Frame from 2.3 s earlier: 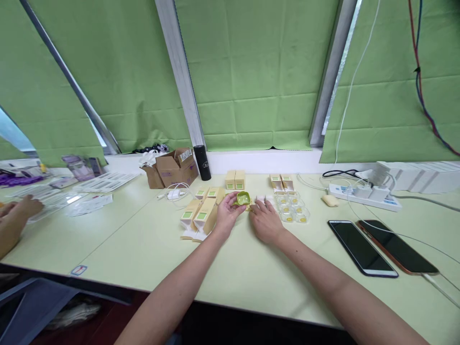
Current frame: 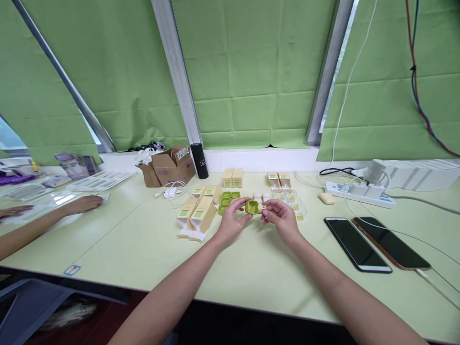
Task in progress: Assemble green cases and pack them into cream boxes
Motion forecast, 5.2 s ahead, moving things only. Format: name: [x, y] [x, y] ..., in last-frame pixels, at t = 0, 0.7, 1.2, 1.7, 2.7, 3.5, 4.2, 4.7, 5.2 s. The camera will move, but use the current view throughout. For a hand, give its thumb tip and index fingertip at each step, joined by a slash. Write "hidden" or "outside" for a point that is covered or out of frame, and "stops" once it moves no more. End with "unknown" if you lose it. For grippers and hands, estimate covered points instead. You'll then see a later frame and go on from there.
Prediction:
left hand: [251, 216]/[251, 199] [256, 219]/[257, 202] [258, 221]/[261, 205] [259, 222]/[261, 206] [255, 218]/[257, 203] [252, 210]/[252, 210] [257, 210]/[253, 214] stops
right hand: [262, 210]/[264, 206] [264, 213]/[256, 212] [265, 213]/[258, 213] [264, 214]/[259, 215] [267, 217]/[258, 210] [264, 216]/[259, 203] stops

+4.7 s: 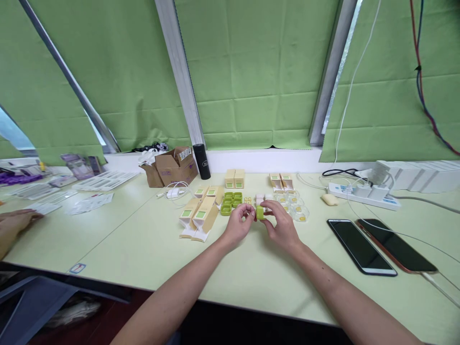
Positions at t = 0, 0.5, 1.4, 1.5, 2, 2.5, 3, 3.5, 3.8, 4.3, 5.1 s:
left hand: [258, 210]/[255, 215] [258, 210]/[254, 215] [258, 210]/[254, 214] [258, 210]/[253, 214] [256, 209]/[252, 213] [246, 205]/[246, 205] [257, 218]/[257, 200] stops

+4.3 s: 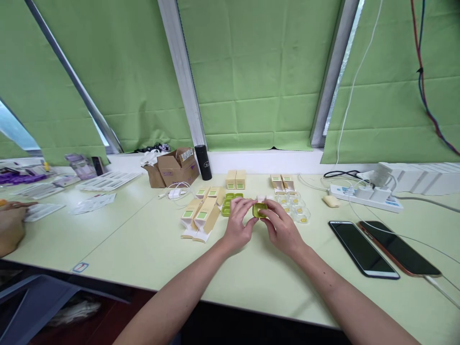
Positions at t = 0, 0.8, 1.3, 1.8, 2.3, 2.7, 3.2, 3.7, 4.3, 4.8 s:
green square plastic case: [259, 210] [259, 210] [261, 208] [260, 209] [260, 210] [259, 211] [252, 207] stops
left hand: [257, 216]/[259, 202] [258, 216]/[259, 201] [256, 213]/[258, 204] [254, 209]/[255, 207] [257, 216]/[253, 195] [259, 218]/[259, 202] [257, 216]/[248, 200] stops
right hand: [266, 218]/[256, 211] [266, 217]/[256, 210] [268, 209]/[263, 208] [262, 218]/[262, 202] [261, 218]/[263, 207] [261, 217]/[263, 206] [277, 213]/[269, 204] [277, 211]/[274, 208] [272, 206]/[268, 206] [265, 216]/[268, 206]

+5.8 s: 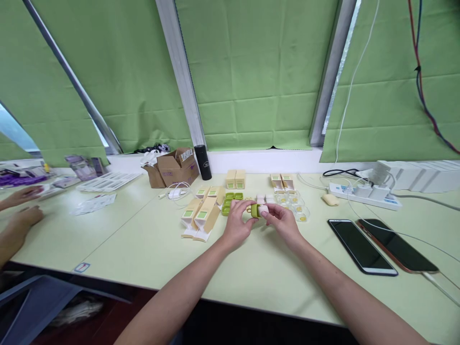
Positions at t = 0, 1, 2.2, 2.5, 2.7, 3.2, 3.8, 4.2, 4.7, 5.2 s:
left hand: [255, 218]/[257, 204] [259, 221]/[259, 206] [261, 219]/[257, 200] [258, 216]/[259, 201] [259, 216]/[260, 200] [260, 212]/[258, 199] [263, 212]/[259, 201] [264, 213]/[258, 201] stops

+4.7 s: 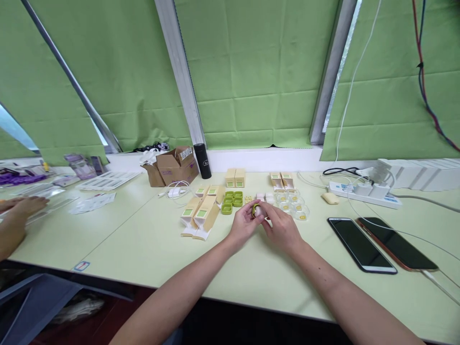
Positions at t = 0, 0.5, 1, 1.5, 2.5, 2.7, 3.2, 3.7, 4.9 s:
green square plastic case: [255, 210] [254, 209] [254, 210] [254, 207] [261, 210] [260, 211] [251, 202] [248, 197] [243, 195]
small white insert block: [258, 211] [257, 210] [257, 210] [259, 208] hidden hidden hidden [249, 203] [246, 201]
left hand: [265, 216]/[261, 201] [265, 213]/[261, 203] [264, 213]/[261, 202] [262, 213]/[258, 198] [259, 219]/[262, 199] [259, 218]/[261, 201] [256, 206]/[251, 199] [244, 198]/[246, 203] [243, 200]/[241, 201]
right hand: [263, 216]/[257, 203] [262, 216]/[255, 207] [262, 217]/[255, 205] [263, 214]/[260, 204] [267, 203]/[264, 210] [267, 203]/[262, 214] [284, 212]/[282, 212] [274, 221]/[272, 221] [274, 201]/[265, 197]

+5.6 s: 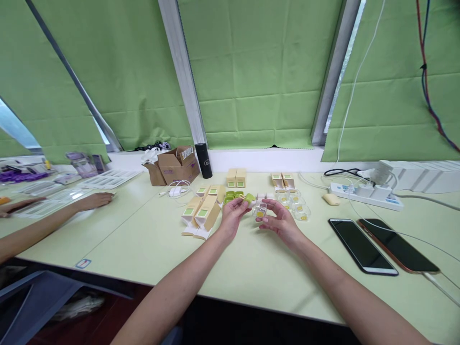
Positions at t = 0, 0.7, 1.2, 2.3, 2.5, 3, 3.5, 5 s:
green square plastic case: [249, 198] [254, 202] [255, 204] [257, 208] [259, 207] [262, 206] [266, 204] [263, 224]
clear plastic cover with yellow spot: [261, 212] [259, 212] [259, 215] [257, 216] [259, 214] [261, 211] [266, 207] [263, 230]
left hand: [249, 202]/[247, 201] [256, 206]/[253, 203] [258, 209]/[254, 203] [262, 214]/[256, 203] [263, 215]/[256, 200] [263, 217]/[258, 201] [263, 216]/[256, 198] [265, 236]/[266, 220]
right hand: [262, 218]/[263, 202] [261, 214]/[264, 204] [260, 218]/[262, 206] [258, 217]/[262, 203] [260, 214]/[265, 201] [265, 210]/[266, 202] [272, 204]/[267, 201] [276, 193]/[274, 194]

